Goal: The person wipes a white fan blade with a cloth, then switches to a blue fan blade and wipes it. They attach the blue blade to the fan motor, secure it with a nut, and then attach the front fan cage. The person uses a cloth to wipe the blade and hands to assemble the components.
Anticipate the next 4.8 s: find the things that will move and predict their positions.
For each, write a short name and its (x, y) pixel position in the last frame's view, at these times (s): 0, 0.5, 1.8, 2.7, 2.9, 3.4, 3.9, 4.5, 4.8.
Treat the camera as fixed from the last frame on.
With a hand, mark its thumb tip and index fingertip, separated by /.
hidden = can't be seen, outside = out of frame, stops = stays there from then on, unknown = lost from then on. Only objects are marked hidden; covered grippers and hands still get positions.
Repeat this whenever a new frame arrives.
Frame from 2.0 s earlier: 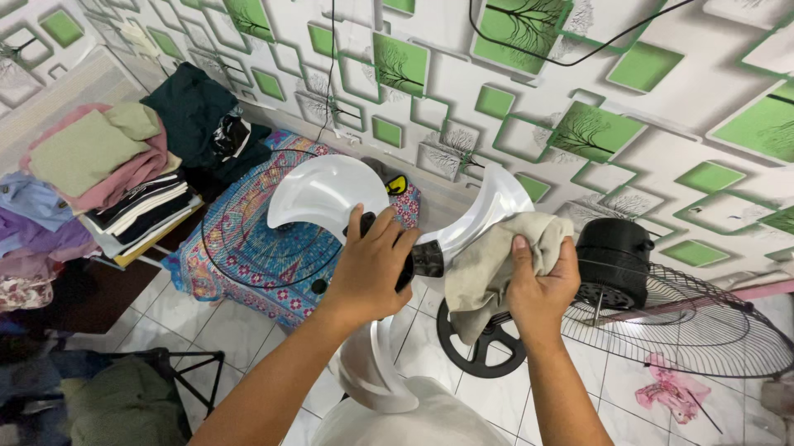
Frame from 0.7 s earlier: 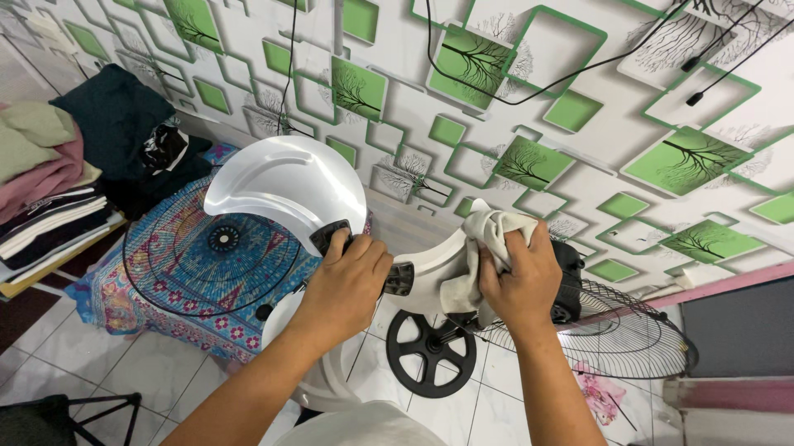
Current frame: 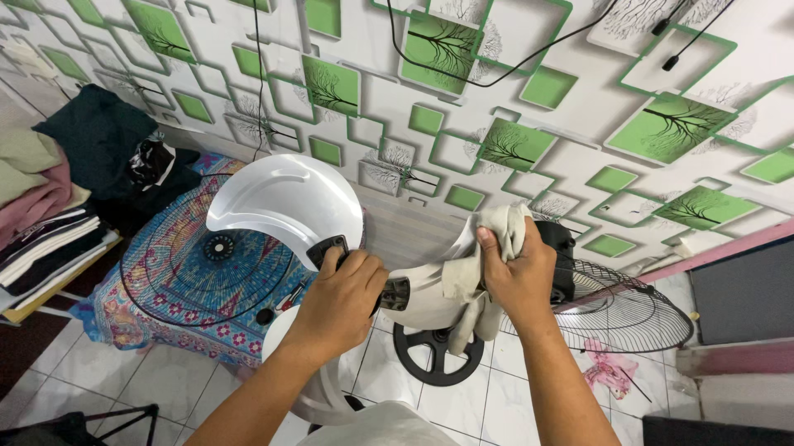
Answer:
three-blade fan propeller, blue and silver: (351, 290) (358, 258) (358, 261) (387, 232) (361, 233) (367, 240) (374, 266) (388, 278) (378, 284)
beige cloth: (486, 265) (459, 257) (522, 266) (523, 280) (466, 314) (464, 289) (514, 289) (521, 252) (525, 263)
left hand: (366, 301)/(384, 279) (386, 280)/(383, 239) (384, 290)/(391, 245) (385, 264)/(328, 187) (401, 231)/(335, 178) (403, 253)/(398, 200) (405, 285)/(423, 232) (410, 298)/(440, 245) (396, 304)/(430, 259)
right hand: (481, 229)/(495, 224) (435, 282)/(478, 240) (511, 267)/(540, 238) (546, 256)/(569, 255) (486, 299)/(509, 296) (459, 312)/(474, 291) (523, 290)/(539, 276) (511, 275)/(526, 249) (510, 281)/(529, 258)

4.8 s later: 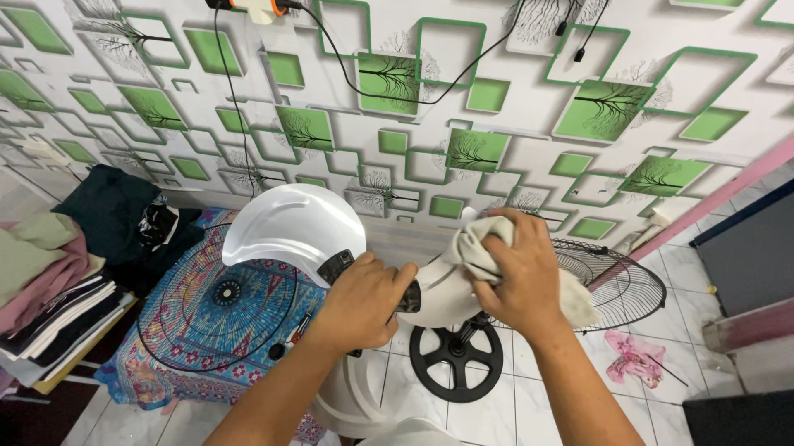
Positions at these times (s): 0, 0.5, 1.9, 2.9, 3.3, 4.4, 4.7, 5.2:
three-blade fan propeller, blue and silver: (368, 301) (379, 314) (337, 333) (235, 344) (237, 306) (249, 277) (271, 252) (312, 263)
beige cloth: (486, 248) (515, 244) (468, 264) (313, 272) (301, 258) (317, 259) stops
gray and yellow cloth: (337, 218) (337, 218) (337, 218) (337, 218) (337, 218) (286, 180) (285, 186) (346, 227)
left hand: (389, 316)/(409, 268) (399, 327)/(421, 281) (371, 328)/(355, 286) (267, 331)/(200, 313) (263, 298)/(209, 288) (267, 268)/(213, 268) (291, 243)/(232, 234) (335, 254)/(260, 239)
right hand: (479, 268)/(487, 242) (511, 210)/(519, 207) (476, 239)/(486, 233) (333, 286)/(346, 265) (327, 271)/(331, 265) (338, 201)/(338, 185) (321, 258)/(321, 222) (402, 260)/(383, 229)

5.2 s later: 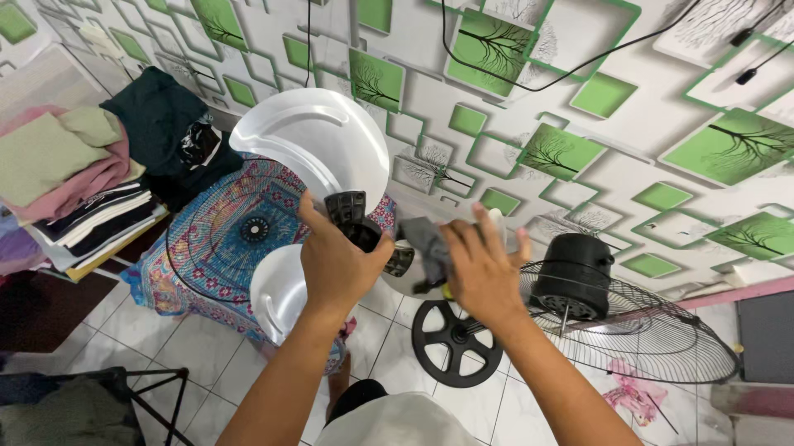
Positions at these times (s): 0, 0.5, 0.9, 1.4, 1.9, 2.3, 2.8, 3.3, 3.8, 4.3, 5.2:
three-blade fan propeller, blue and silver: (359, 238) (429, 285) (512, 328) (533, 398) (552, 400) (555, 398) (550, 382) (520, 389) (491, 334) (526, 392) (495, 335)
gray and yellow cloth: (429, 251) (562, 294) (648, 365) (648, 376) (742, 369) (729, 345) (732, 368) (716, 364) (593, 445) (632, 437) (660, 393)
left hand: (386, 235)/(310, 194) (462, 288)/(386, 224) (546, 336)/(489, 252) (548, 427)/(591, 349) (567, 437)/(619, 367) (559, 434)/(622, 373) (574, 412)/(607, 334) (541, 418)/(565, 337) (518, 348)/(455, 280) outside/(526, 355) (532, 349)/(499, 319)
right hand: (454, 262)/(447, 222) (578, 327)/(575, 286) (679, 391)/(685, 366) (658, 408)/(657, 375) (703, 384)/(778, 363) (727, 361)/(775, 345) (659, 394)/(700, 373) (702, 377)/(730, 365) (629, 391)/(620, 383) (658, 373)/(641, 368) (588, 414)/(636, 395)

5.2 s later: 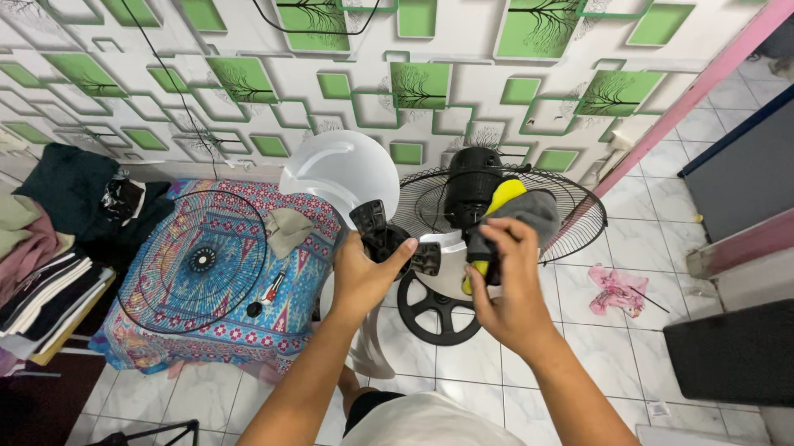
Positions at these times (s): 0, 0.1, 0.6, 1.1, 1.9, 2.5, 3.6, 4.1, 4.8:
three-blade fan propeller, blue and silver: (386, 247) (387, 245) (396, 243) (392, 242) (384, 232) (405, 236) (402, 274) (456, 290) (440, 288)
gray and yellow cloth: (515, 225) (519, 222) (492, 219) (540, 203) (547, 227) (573, 295) (499, 336) (601, 282) (587, 292)
left hand: (415, 242)/(388, 234) (415, 244)/(383, 242) (425, 241)/(397, 239) (419, 239)/(391, 240) (404, 222)/(385, 226) (423, 231)/(409, 222) (401, 273)/(404, 251) (449, 302)/(463, 257) (471, 323)/(449, 247)
right hand: (469, 267)/(482, 228) (470, 259)/(470, 227) (480, 278)/(455, 249) (529, 247)/(521, 223) (504, 266)/(493, 237) (519, 271)/(530, 264) (491, 338)/(481, 316) (590, 282)/(607, 265) (575, 287)/(592, 274)

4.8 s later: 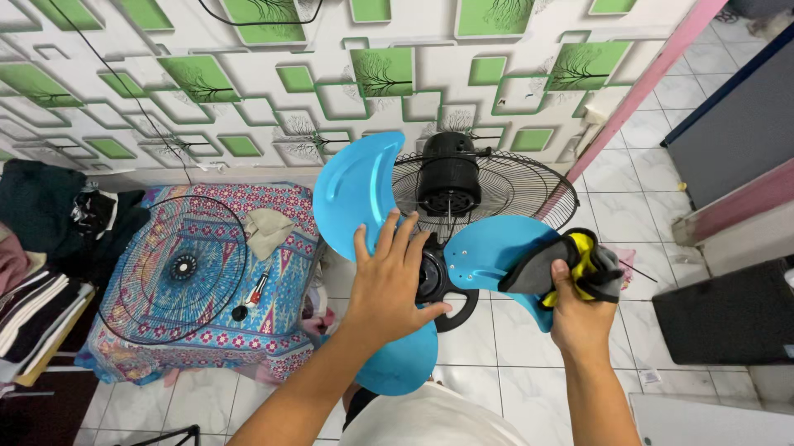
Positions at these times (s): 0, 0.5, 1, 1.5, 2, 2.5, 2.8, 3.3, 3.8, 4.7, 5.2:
three-blade fan propeller, blue and silver: (419, 275) (417, 271) (422, 277) (429, 279) (428, 279) (423, 270) (425, 265) (418, 258) (418, 260) (449, 225) (406, 224)
gray and yellow cloth: (568, 268) (576, 277) (471, 280) (480, 253) (528, 208) (551, 207) (481, 252) (531, 235) (545, 245) (571, 297) (543, 331)
left hand: (450, 308)/(423, 233) (436, 291)/(426, 249) (451, 300)/(440, 257) (451, 298)/(441, 258) (449, 301)/(439, 262) (448, 291)/(435, 254) (452, 284)/(439, 242) (445, 272)/(427, 233) (447, 274)/(430, 237) (456, 262)/(391, 186) (437, 228)/(406, 197)
right hand: (556, 263)/(573, 249) (573, 269)/(584, 259) (460, 309)/(488, 241) (504, 266)/(479, 227) (535, 228)/(521, 183) (552, 235)/(552, 176) (489, 262)/(472, 223) (524, 261)/(512, 211) (546, 264)/(539, 213) (562, 283)/(569, 295) (537, 320)/(555, 298)

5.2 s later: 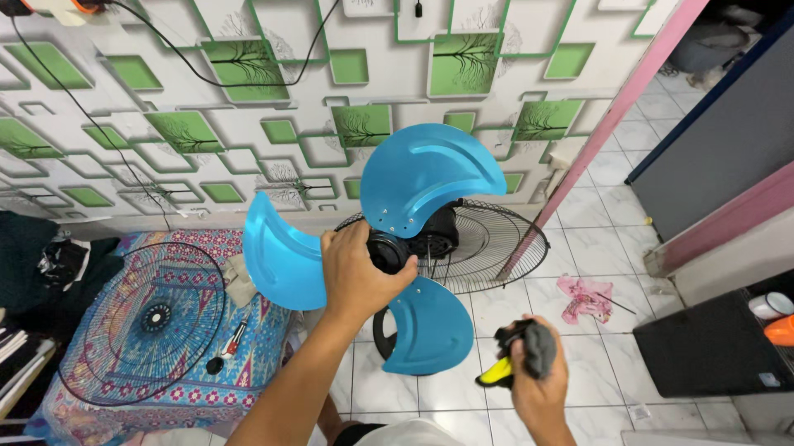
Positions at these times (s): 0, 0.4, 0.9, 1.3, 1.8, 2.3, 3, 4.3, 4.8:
three-blade fan propeller, blue and silver: (385, 256) (421, 296) (421, 299) (418, 296) (422, 285) (412, 273) (394, 248) (421, 296) (404, 289)
gray and yellow cloth: (522, 352) (478, 279) (465, 257) (547, 216) (516, 236) (534, 257) (505, 332) (467, 255) (589, 219)
left hand: (414, 258)/(383, 232) (448, 315)/(438, 266) (448, 313)/(433, 286) (445, 310)/(431, 281) (449, 299)/(434, 268) (438, 291)/(433, 244) (440, 250)/(330, 202) (449, 312)/(439, 269) (430, 294)/(421, 233)
right hand: (515, 342)/(529, 319) (476, 306)/(491, 258) (470, 261)/(463, 231) (556, 215)/(569, 198) (523, 248)/(530, 204) (535, 256)/(536, 244) (504, 335)/(510, 317) (469, 261)/(467, 223) (587, 228)/(594, 208)

